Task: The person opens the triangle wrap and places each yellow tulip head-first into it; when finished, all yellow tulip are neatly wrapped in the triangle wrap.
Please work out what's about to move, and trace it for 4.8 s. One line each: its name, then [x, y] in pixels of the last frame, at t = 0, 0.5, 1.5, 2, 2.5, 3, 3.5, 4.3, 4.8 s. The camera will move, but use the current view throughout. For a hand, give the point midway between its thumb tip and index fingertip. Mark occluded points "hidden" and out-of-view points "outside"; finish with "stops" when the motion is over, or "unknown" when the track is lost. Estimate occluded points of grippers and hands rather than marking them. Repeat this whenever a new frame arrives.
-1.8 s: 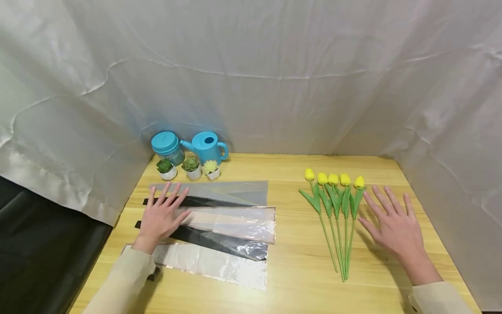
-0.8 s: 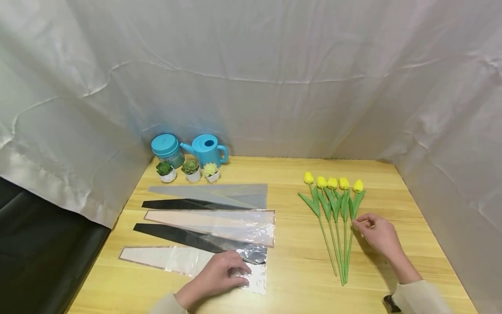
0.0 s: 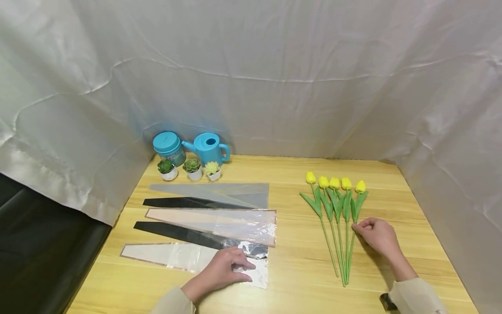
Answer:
left hand: [255, 275] [255, 273] [253, 267] [258, 272] [262, 270] [260, 272] [263, 267] [259, 265] [258, 261]

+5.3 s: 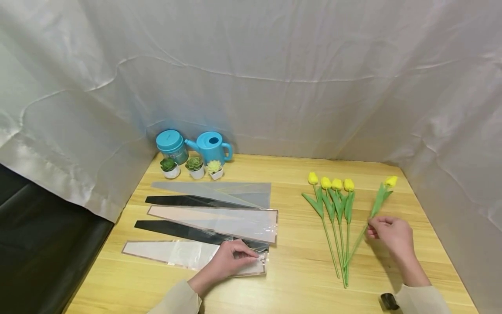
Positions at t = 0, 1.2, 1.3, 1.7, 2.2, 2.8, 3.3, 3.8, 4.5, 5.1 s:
yellow tulip: [369, 222] [352, 219] [349, 219] [335, 222] [318, 227] [305, 234] [296, 236] [291, 238] stops
white triangle wrap with rose-gold border: [198, 255] [198, 257] [198, 256] [201, 257] [202, 257] [202, 257] [205, 257] stops
left hand: [259, 259] [259, 256] [259, 255] [262, 255] [263, 255] [263, 255] [266, 255] [268, 254] [269, 250] [272, 250]
right hand: [370, 221] [347, 222] [344, 222] [330, 225] [313, 231] [300, 238] [290, 243] [285, 244] stops

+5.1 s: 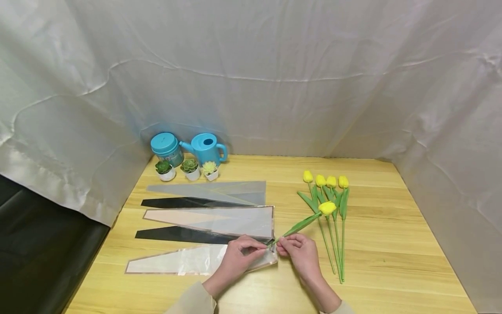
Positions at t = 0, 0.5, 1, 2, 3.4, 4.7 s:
yellow tulip: [287, 234] [287, 239] [286, 240] [286, 242] [272, 251] [251, 255]
right hand: [282, 239] [296, 237] [321, 214] [319, 228] [308, 246] [287, 252]

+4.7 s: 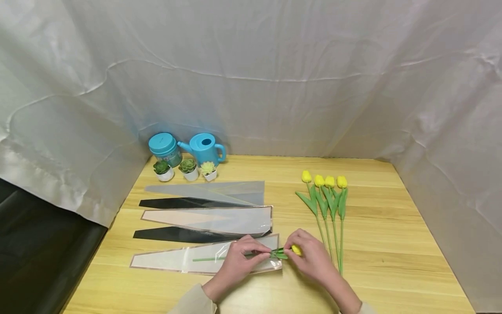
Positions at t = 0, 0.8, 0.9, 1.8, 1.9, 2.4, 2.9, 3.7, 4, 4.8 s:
yellow tulip: [249, 256] [244, 261] [244, 262] [245, 262] [245, 262] [241, 261] [237, 260] [233, 259] stops
right hand: [285, 253] [281, 259] [283, 258] [293, 261] [293, 260] [289, 254] [285, 253] [282, 253] stops

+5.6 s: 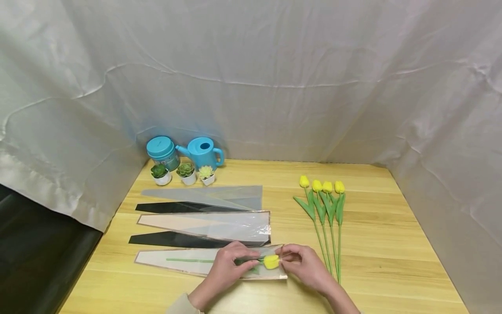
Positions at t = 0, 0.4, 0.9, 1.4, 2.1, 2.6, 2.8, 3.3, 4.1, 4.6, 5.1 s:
left hand: [261, 259] [261, 261] [260, 263] [252, 247] [252, 242] [261, 242] [264, 241] [263, 240] stops
right hand: [278, 259] [292, 250] [331, 229] [343, 228] stops

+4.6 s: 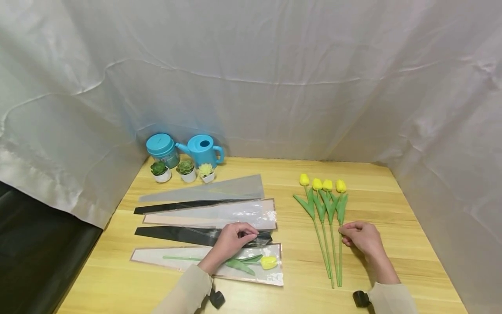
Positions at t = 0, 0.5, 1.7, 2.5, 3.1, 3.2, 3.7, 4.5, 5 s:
yellow tulip: [340, 226] [340, 226] [341, 226] [359, 218] [352, 214] [352, 214] [345, 220] [331, 224] [308, 225]
right hand: [342, 230] [342, 230] [342, 230] [357, 220] [350, 216] [349, 217] [336, 222] [324, 225] [305, 225]

